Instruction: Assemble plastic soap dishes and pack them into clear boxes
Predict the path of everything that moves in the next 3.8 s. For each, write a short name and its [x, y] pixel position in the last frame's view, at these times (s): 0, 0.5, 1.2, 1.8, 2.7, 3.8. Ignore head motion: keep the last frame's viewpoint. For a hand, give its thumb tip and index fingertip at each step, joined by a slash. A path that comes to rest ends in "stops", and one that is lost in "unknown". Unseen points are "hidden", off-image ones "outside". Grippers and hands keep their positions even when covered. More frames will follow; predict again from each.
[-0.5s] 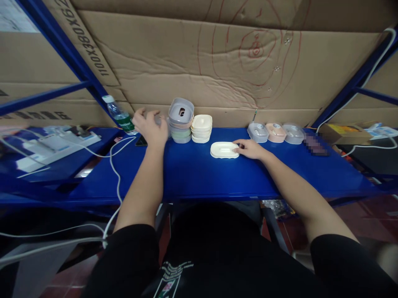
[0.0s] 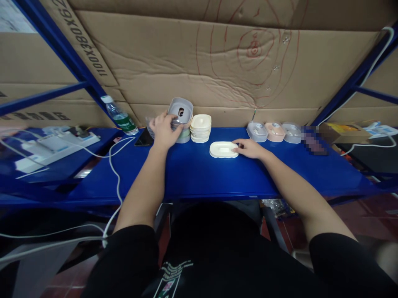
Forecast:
cream soap dish base: [224, 150] [222, 153] [221, 158] [221, 158] [220, 161] [221, 161]
lavender-gray slotted soap dish tray: [181, 111] [175, 94] [224, 137] [222, 150] stops
left hand: [182, 127]/[177, 119] [180, 118]/[174, 119] [208, 129]/[211, 143] [211, 147]/[208, 153] [213, 145]/[208, 153] [214, 145]/[210, 152]
right hand: [233, 150]/[231, 144] [232, 154]/[229, 146] [230, 151]/[233, 125] [232, 160]/[227, 140] [232, 166]/[225, 147] [232, 165]/[225, 149]

